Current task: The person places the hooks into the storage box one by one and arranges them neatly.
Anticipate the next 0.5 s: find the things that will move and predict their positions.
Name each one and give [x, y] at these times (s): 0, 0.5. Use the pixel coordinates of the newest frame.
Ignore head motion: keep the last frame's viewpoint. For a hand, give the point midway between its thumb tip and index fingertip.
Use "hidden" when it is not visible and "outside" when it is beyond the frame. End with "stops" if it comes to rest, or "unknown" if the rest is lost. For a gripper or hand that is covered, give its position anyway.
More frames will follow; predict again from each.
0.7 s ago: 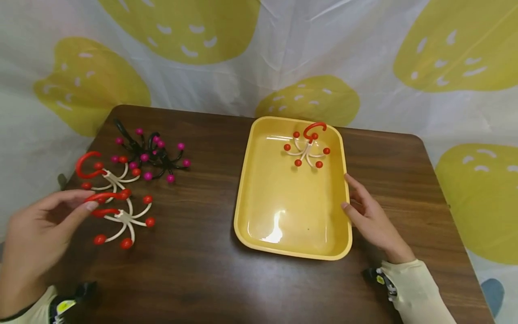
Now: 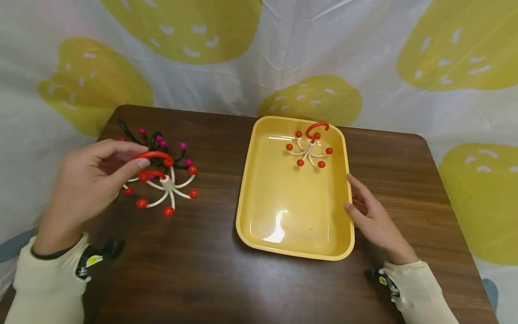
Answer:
white multi-prong hook with red hanger and red ball tips: [167, 184] [205, 156]
left hand: [157, 157] [202, 127]

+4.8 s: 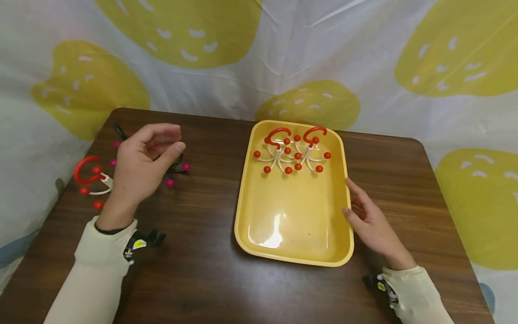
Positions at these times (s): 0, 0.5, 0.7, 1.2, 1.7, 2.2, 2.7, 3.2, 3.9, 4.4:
white multi-prong hook with red hanger and red ball tips: [105, 180] [105, 180] [105, 180] [105, 180] [109, 180] [111, 181] [113, 185] [115, 186] [151, 172] [184, 162]
left hand: [189, 138] [124, 137] [102, 141] [91, 154] [99, 163] [96, 163] [96, 163] [94, 157] [138, 141] [174, 131]

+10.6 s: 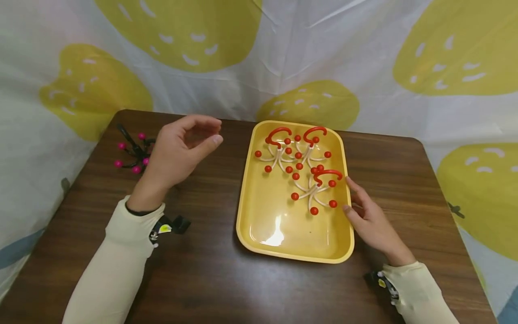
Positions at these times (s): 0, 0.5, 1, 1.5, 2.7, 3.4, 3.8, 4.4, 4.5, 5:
left hand: [226, 134] [195, 127] [171, 128] [167, 132] [167, 137] [167, 142] [166, 144] [168, 142] [170, 142] [177, 142]

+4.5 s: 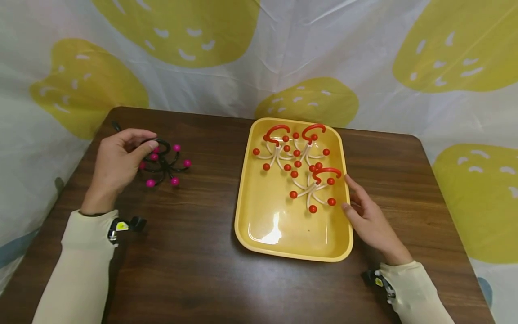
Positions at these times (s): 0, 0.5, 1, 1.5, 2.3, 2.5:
black multi-prong hook with pink ball tips: [165, 165] [172, 165] [179, 164] [201, 159] [248, 168] [259, 170]
left hand: [166, 140] [174, 140] [182, 137] [206, 130] [261, 142] [273, 145]

